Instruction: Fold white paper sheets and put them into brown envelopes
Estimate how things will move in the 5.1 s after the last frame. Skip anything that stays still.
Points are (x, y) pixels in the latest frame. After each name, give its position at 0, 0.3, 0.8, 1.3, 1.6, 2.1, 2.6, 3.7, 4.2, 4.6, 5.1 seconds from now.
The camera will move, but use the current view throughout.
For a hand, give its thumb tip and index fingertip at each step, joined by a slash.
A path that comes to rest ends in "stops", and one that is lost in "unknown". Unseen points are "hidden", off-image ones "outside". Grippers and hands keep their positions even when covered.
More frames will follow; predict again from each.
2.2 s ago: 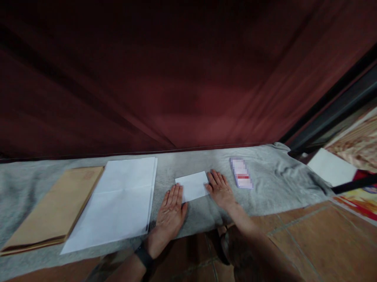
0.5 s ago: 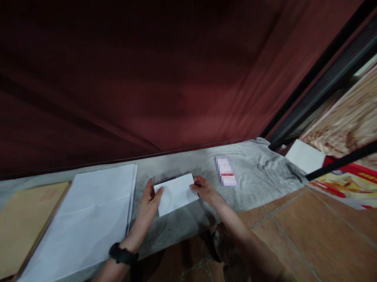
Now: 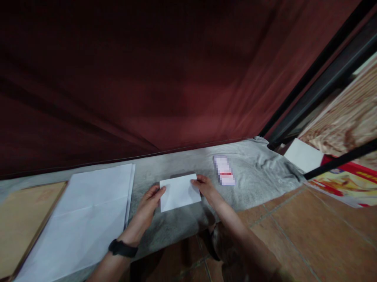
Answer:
folded white paper: (180, 192) (182, 187) (178, 186) (178, 189) (177, 189) (177, 189) (177, 188) (173, 195) (177, 197) (175, 197) (178, 197)
left hand: (166, 188)/(165, 188) (170, 195)/(167, 196) (168, 198)/(164, 197) (166, 200)/(163, 198) (162, 198)/(163, 193) (169, 200)/(164, 187) (165, 190)/(159, 178) (162, 191)/(160, 197) (162, 193)/(163, 189) (175, 201)/(165, 186) (175, 200)/(164, 186)
right hand: (189, 180)/(190, 182) (193, 176)/(193, 177) (194, 182)/(193, 178) (174, 198)/(172, 186) (174, 198)/(172, 185) (181, 195)/(180, 182) (175, 205)/(177, 185) (177, 187)/(173, 181) (168, 203)/(166, 189) (176, 201)/(172, 188) (185, 198)/(186, 183)

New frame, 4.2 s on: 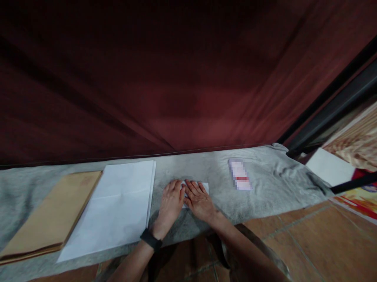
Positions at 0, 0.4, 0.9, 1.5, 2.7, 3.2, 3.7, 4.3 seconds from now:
left hand: (180, 190)/(180, 186) (191, 198)/(182, 184) (191, 197)/(181, 184) (189, 197)/(182, 184) (177, 199)/(178, 195) (176, 197)/(178, 197) (178, 198)/(179, 197) (179, 196)/(180, 199)
right hand: (184, 200)/(182, 187) (191, 199)/(188, 186) (200, 197)/(201, 183) (205, 185)/(204, 184) (183, 198)/(179, 188) (198, 196)/(195, 184) (192, 194)/(191, 183) (201, 195)/(201, 184)

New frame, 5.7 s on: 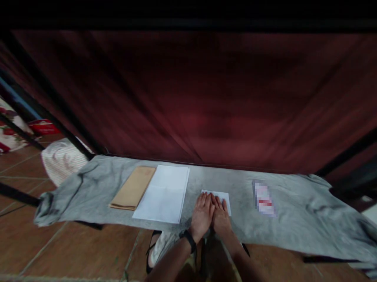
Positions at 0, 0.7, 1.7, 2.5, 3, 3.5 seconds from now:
brown envelope: (134, 186) (135, 186) (132, 177) (189, 202) (196, 208) (199, 232)
left hand: (211, 207)/(209, 198) (139, 188)/(123, 185) (143, 189)/(142, 184) (191, 213)/(189, 206) (205, 246)/(201, 233) (206, 251)/(214, 225)
right hand: (213, 211)/(207, 199) (218, 213)/(218, 201) (218, 210)/(219, 199) (211, 215)/(205, 213) (220, 222)/(215, 221) unknown

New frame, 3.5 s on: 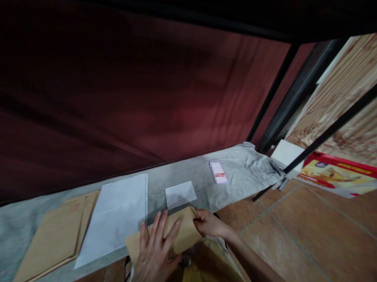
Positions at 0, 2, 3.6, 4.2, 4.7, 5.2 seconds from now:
folded white paper: (180, 194) (180, 194) (189, 192) (193, 200) (194, 207) (192, 208)
brown envelope: (164, 235) (171, 248) (152, 234) (153, 232) (150, 232) (156, 230)
left hand: (177, 246)/(177, 219) (183, 255)/(188, 232) (159, 241)/(151, 216) (160, 240)/(152, 217) (157, 237)/(158, 214) (161, 238)/(163, 214)

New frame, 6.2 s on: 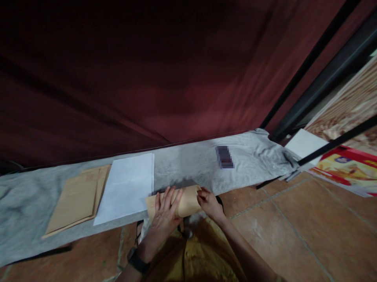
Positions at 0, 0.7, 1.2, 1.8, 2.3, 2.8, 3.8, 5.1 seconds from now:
brown envelope: (174, 204) (175, 202) (183, 180) (186, 175) stops
left hand: (175, 214)/(180, 191) (177, 212)/(182, 191) (180, 203)/(165, 187) (186, 195)/(184, 192) (180, 194)/(179, 188) (195, 213)/(193, 196) (183, 218)/(183, 199) (178, 210)/(178, 197)
right hand: (197, 197)/(193, 201) (199, 197)/(202, 188) (204, 191)/(205, 188) (205, 192)/(208, 183) (195, 195)/(191, 192) (196, 192)/(192, 190) (199, 203)/(193, 192) (186, 206)/(182, 195)

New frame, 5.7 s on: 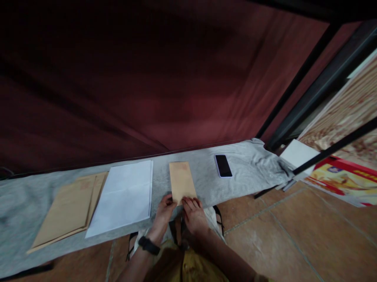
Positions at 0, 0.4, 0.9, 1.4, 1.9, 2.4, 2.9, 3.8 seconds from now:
brown envelope: (183, 182) (186, 177) (190, 180) (198, 172) (206, 168) stops
white paper sheet: (123, 197) (123, 197) (123, 197) (123, 197) (123, 197) (121, 195) (125, 202) (160, 193)
right hand: (185, 211)/(181, 201) (195, 198)/(190, 189) (200, 196)/(199, 195) (206, 187)/(208, 191) (211, 179)/(214, 182) (210, 194)/(211, 191) (182, 202)/(177, 201) (182, 184)/(174, 184)

